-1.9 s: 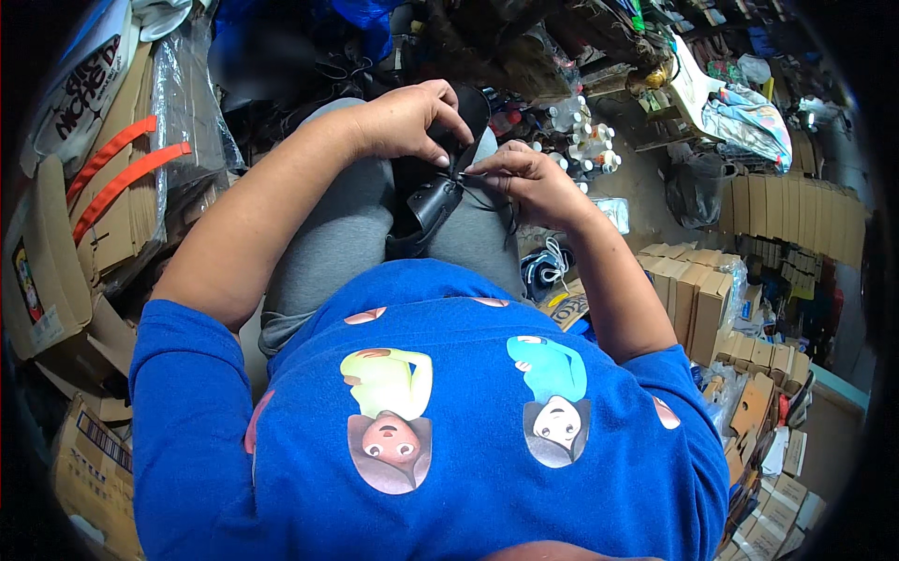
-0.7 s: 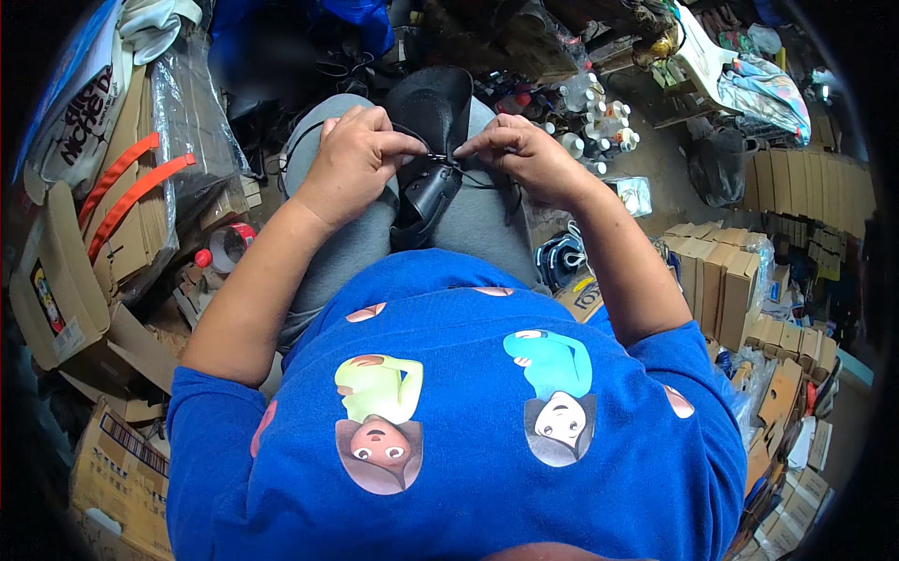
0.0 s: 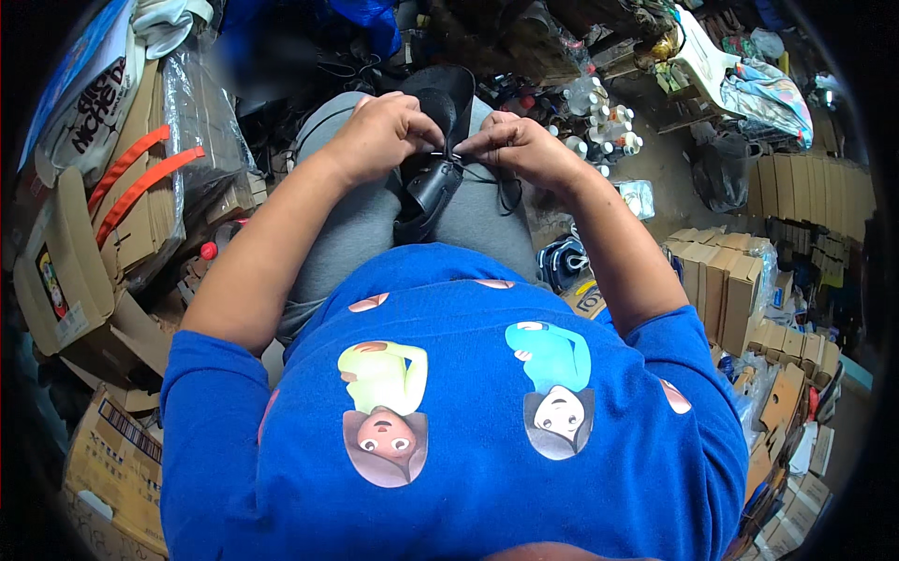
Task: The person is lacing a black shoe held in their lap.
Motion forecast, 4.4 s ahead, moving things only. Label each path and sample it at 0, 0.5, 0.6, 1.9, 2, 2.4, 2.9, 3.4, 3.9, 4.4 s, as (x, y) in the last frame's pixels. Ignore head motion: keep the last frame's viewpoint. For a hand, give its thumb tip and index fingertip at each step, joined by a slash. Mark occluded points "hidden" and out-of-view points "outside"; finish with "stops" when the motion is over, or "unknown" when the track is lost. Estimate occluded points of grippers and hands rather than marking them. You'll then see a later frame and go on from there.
black shoelace: (451, 157) (446, 151) (448, 151) (454, 158) (458, 158) (463, 159) (439, 152) (470, 143) (450, 154) (447, 156)
left hand: (423, 146)/(436, 141) (421, 164)/(421, 146) (427, 163)/(423, 147) (413, 155)/(414, 147) (420, 153)/(423, 144) (431, 152)/(432, 145) (386, 158)/(398, 152) (404, 130)/(403, 138) unknown
right hand: (479, 164)/(458, 151) (466, 160)/(459, 148) (461, 159)/(457, 151) (486, 199)/(504, 180) (501, 202)/(515, 190) (523, 120)/(526, 116) (484, 154)/(474, 149) (496, 64)/(475, 74) (678, 210)/(679, 202) (487, 185)/(493, 174)

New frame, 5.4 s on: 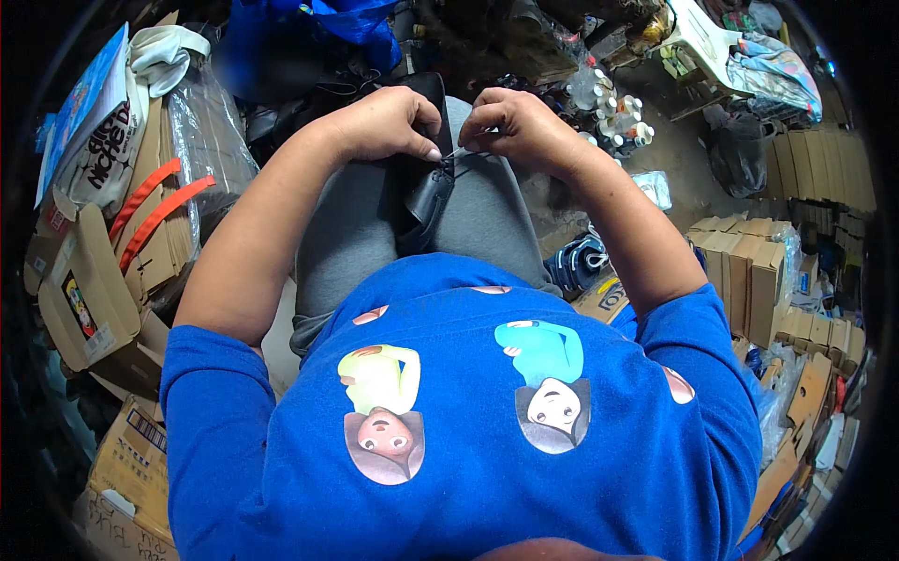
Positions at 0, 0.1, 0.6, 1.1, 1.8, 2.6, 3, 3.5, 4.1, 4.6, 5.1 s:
left hand: (429, 161)/(424, 142) (432, 161)/(429, 145) (428, 169)/(449, 153) (418, 144)/(447, 130) (294, 114)/(313, 112) (416, 130)/(403, 77) (458, 142)/(449, 95) (437, 137)/(446, 118) (441, 134)/(451, 121) (439, 147)/(457, 125) (426, 126)/(438, 81)
right hand: (479, 147)/(465, 139) (477, 150)/(464, 142) (477, 178)/(464, 166) (460, 168)/(461, 162) (520, 94)/(502, 107) (488, 157)/(489, 138) (480, 181)/(495, 173) (488, 163)/(477, 152) (482, 166)/(472, 153) (487, 154)/(467, 147) (464, 160)/(452, 146)

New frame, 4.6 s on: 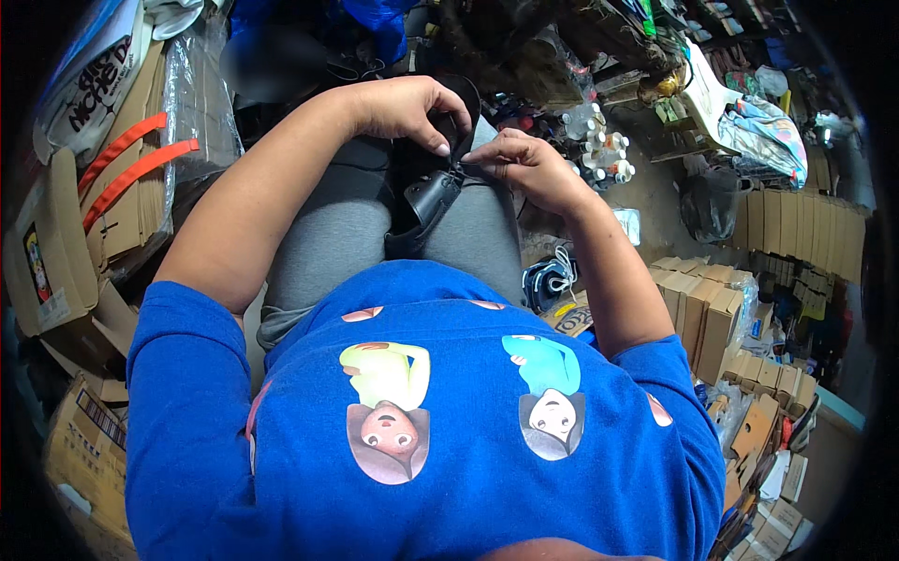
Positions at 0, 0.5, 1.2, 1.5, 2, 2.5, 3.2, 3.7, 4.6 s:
black shoelace: (461, 171) (449, 162) (444, 161) (444, 164) stops
left hand: (442, 155)/(463, 136) (432, 131)/(456, 88) (383, 156)/(394, 146) (398, 161)/(415, 154) (399, 160)/(415, 154) (405, 165)/(420, 149) (407, 159)/(396, 152) (422, 157)/(424, 156) (278, 126)/(280, 125)
right hand: (485, 171)/(468, 160) (464, 173)/(455, 157) (487, 186)/(462, 163) (487, 170)/(458, 159) (487, 167)/(460, 156) (471, 178)/(455, 154) (471, 161)/(477, 158) (517, 138)/(521, 139) (542, 116)/(529, 115)

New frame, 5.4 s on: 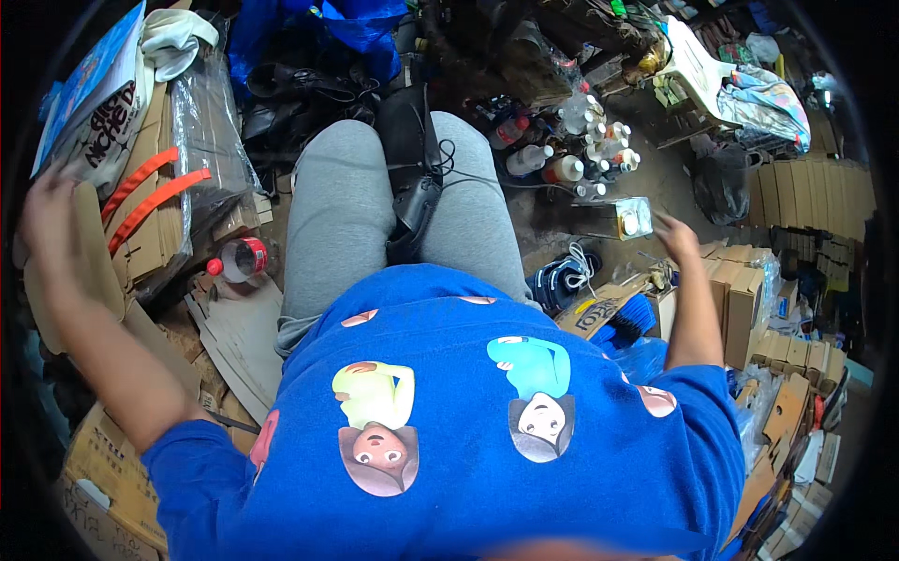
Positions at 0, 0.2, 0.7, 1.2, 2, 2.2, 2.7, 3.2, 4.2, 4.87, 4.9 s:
black leather shoe: (414, 171) (414, 171) (414, 171) (430, 171) (431, 172) (425, 169) (424, 170) (425, 168) (425, 168) (450, 145) (453, 145)
left hand: (131, 136)/(130, 122) (359, 169)/(378, 134) (300, 151)/(298, 129) (436, 164)/(430, 144) (421, 166)/(443, 153) (424, 148)/(439, 137) (395, 182)/(403, 152) (376, 152)/(376, 144) (325, 131)/(308, 90) (398, 170)/(423, 143) (396, 166)/(421, 141)
right hand: (655, 236)/(657, 218) (514, 193)/(510, 163) (530, 164)/(520, 149) (476, 159)/(465, 151) (469, 176)/(466, 173) (460, 177)/(461, 174) (465, 175)/(475, 160) (536, 109)/(527, 137) (489, 130)/(482, 74) (476, 147)/(503, 162) (476, 153)/(502, 164)

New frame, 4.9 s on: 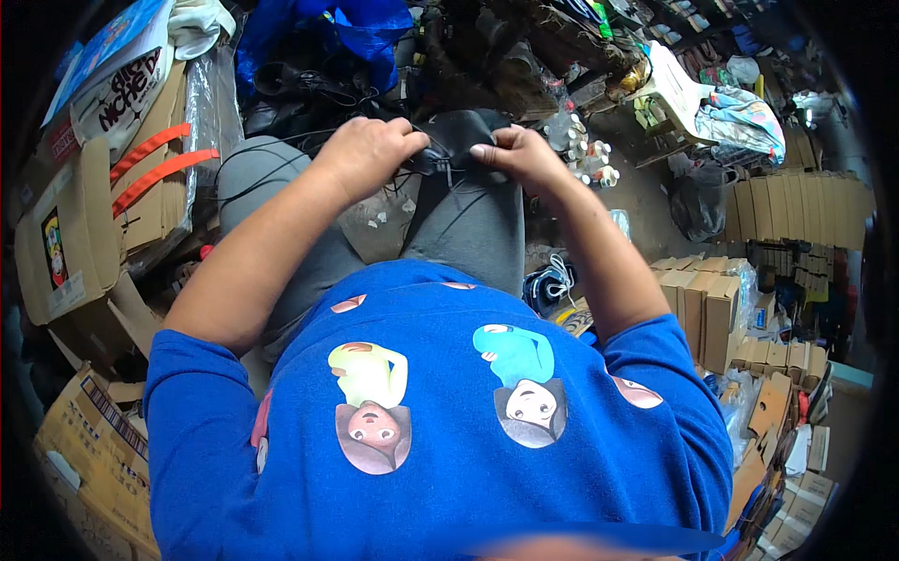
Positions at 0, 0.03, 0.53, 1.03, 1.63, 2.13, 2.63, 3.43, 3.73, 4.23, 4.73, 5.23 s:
black leather shoe: (444, 144) (446, 144) (425, 175) stops
black shoelace: (445, 171) (446, 171) (436, 193) (444, 177) (438, 183) (446, 184) (443, 179) (442, 180) (445, 184) (445, 181) (439, 179) (434, 181)
left hand: (393, 167)/(418, 142) (392, 163)/(416, 141) (397, 224)/(404, 196) (436, 220)/(422, 207) (438, 166)/(444, 128) (444, 166)/(446, 134) (433, 159)/(444, 136) (431, 160)/(447, 153) (429, 170)/(450, 153) (431, 171)/(448, 151) (407, 180)/(412, 165) (261, 127)/(272, 118)
right hand: (467, 148)/(490, 163) (467, 154)/(489, 166) (447, 163)/(456, 164) (437, 147)/(450, 141) (456, 185)/(454, 180) (477, 194)/(481, 194) (475, 195)/(460, 180) (471, 196)/(457, 181) (473, 190)/(456, 178) (480, 189)/(455, 178) (469, 195)/(447, 178) (468, 202)/(446, 183)

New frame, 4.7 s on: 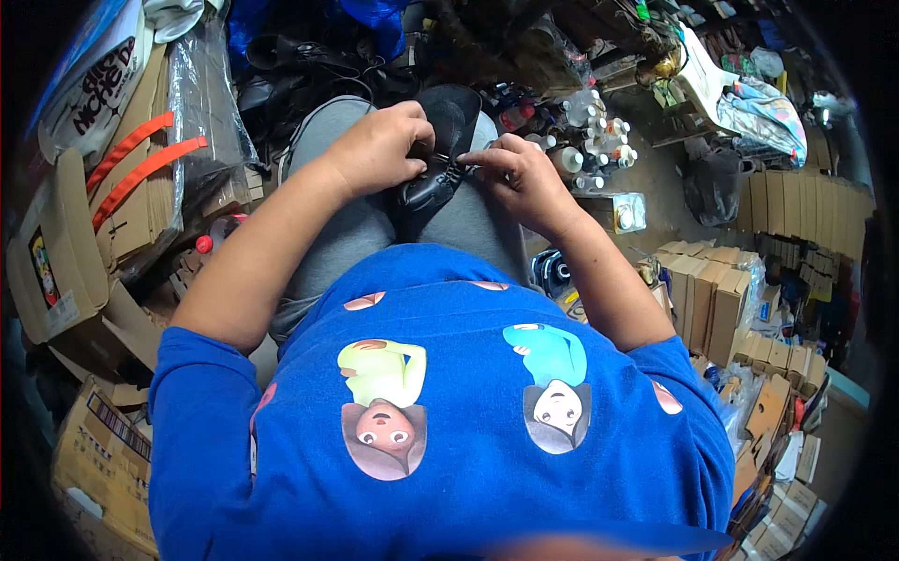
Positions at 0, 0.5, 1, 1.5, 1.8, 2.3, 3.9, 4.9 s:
left hand: (417, 164)/(423, 148) (250, 110)/(262, 99) (404, 152)/(425, 143) (405, 157)/(428, 152) (405, 158)/(427, 153) (411, 159)/(428, 157) (424, 163)/(420, 154) (345, 150)/(353, 146)
right hand: (486, 182)/(463, 163) (485, 190)/(461, 168) (496, 180)/(466, 165) (487, 171)/(463, 162) (485, 172)/(462, 163) (483, 173)/(463, 164) (488, 182)/(495, 173) (512, 165)/(511, 162)

